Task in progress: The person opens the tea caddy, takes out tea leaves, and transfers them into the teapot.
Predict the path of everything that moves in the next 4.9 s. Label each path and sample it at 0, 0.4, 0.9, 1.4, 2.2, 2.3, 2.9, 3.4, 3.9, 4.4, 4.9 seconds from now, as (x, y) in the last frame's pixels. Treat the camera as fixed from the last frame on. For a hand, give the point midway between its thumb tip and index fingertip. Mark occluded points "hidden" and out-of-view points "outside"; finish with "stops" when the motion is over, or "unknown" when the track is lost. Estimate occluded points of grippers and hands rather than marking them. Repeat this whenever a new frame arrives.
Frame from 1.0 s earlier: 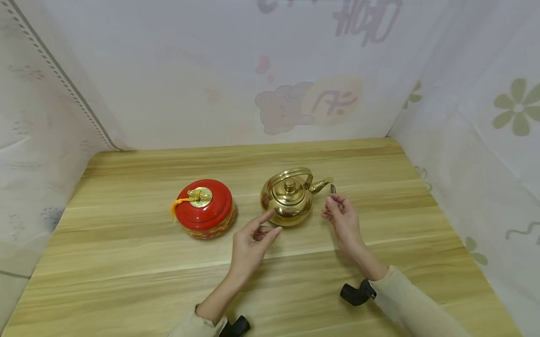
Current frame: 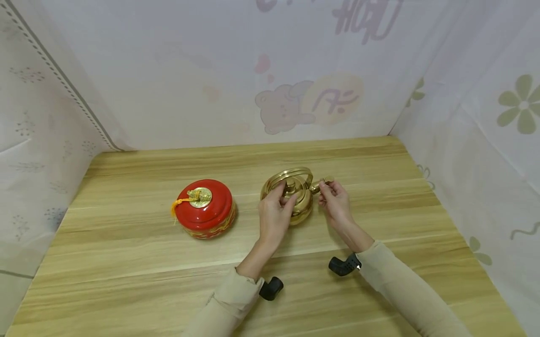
gold teapot lid: (291, 191) (291, 190) (292, 192) (294, 190) (289, 250) (287, 252) (287, 255) (283, 257) stops
left hand: (286, 187) (286, 185) (286, 183) (289, 185) (284, 248) (283, 249) (283, 254) (277, 252) (235, 232) (194, 205) (189, 193)
right hand: (316, 183) (316, 184) (316, 183) (316, 184) (316, 183) (316, 183) (315, 183) (322, 185) (330, 189) (280, 201) (243, 206)

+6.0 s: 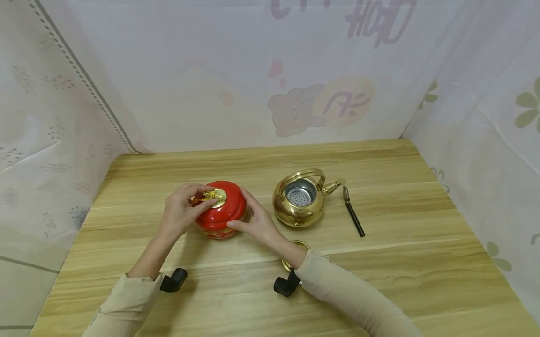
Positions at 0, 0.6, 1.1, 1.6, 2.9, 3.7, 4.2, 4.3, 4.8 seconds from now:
red tea caddy lid with yellow tassel: (219, 202) (219, 202) (218, 202) (215, 196) (166, 238) (171, 250) (173, 251) stops
left hand: (206, 197) (207, 198) (206, 198) (202, 193) (151, 238) (156, 250) (159, 251) stops

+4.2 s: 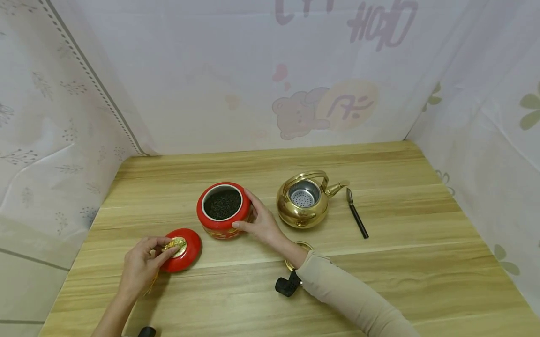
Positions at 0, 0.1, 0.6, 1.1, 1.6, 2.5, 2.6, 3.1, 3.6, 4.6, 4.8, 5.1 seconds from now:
black-handled tea scoop: (357, 213) (357, 213) (357, 213) (357, 213) (357, 213) (357, 213) (356, 213) (357, 214) (371, 208) (323, 192) (284, 197) (253, 200)
left hand: (166, 250) (166, 250) (167, 252) (170, 227) (192, 207) (201, 208) stops

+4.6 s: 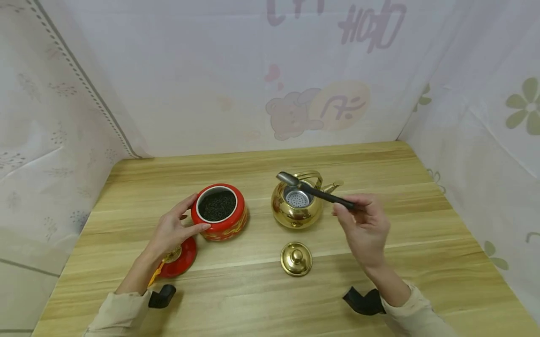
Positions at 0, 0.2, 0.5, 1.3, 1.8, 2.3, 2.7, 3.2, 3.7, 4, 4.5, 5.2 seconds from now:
black-handled tea scoop: (316, 192) (278, 197) (247, 201) (233, 202) (229, 207) (228, 207) (231, 205) (233, 204) (237, 204) (243, 199) (283, 196) (335, 199)
scoopful of dark tea leaves: hidden hidden hidden hidden hidden hidden hidden (210, 207) (213, 203) (219, 197) (252, 190) (305, 191)
left hand: (196, 210) (196, 210) (196, 210) (195, 210) (195, 210) (196, 210) (196, 210) (195, 210) (196, 210) (191, 208) (219, 204) (273, 200)
right hand: (334, 202) (291, 203) (254, 201) (226, 205) (219, 211) (218, 210) (225, 207) (231, 207) (242, 204) (254, 201) (301, 202) (351, 204)

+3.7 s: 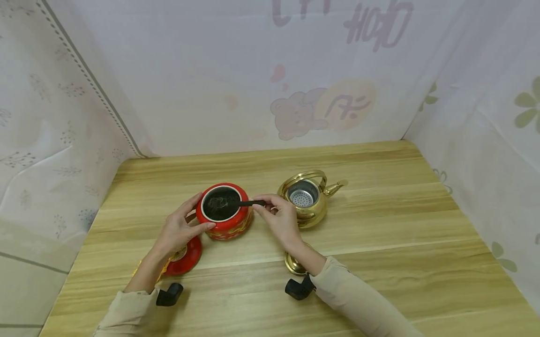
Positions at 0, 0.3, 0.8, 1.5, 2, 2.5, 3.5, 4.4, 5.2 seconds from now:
black-handled tea scoop: (241, 203) (247, 198) (286, 195) (339, 198) (326, 191) (324, 190) (279, 202) (242, 196) (235, 200)
scoopful of dark tea leaves: (218, 202) (223, 196) (256, 190) (309, 191) (304, 191) (296, 196) stops
left hand: (200, 209) (196, 207) (223, 203) (277, 199) (281, 198) (281, 199) (210, 205) (201, 210) (201, 211)
right hand: (246, 203) (258, 200) (305, 201) (355, 204) (335, 192) (328, 187) (287, 201) (231, 198) (223, 202)

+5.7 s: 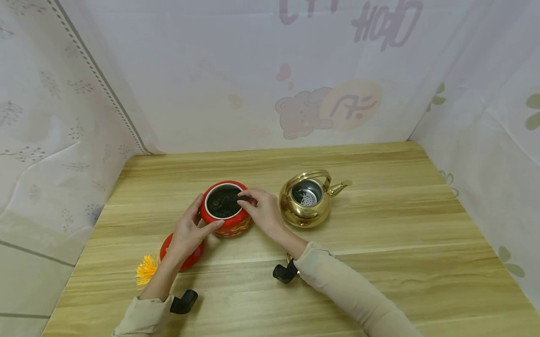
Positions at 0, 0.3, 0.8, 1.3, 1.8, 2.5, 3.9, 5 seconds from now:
black-handled tea scoop: (239, 198) (239, 199) (242, 202) (249, 197) (286, 187) (351, 199) (329, 190) (370, 197)
scoopful of dark tea leaves: hidden (217, 203) (220, 201) (225, 193) (255, 179) (314, 186) (302, 194) (302, 194)
right hand: (231, 199) (235, 200) (244, 202) (258, 198) (305, 194) (370, 206) (335, 187) (387, 200)

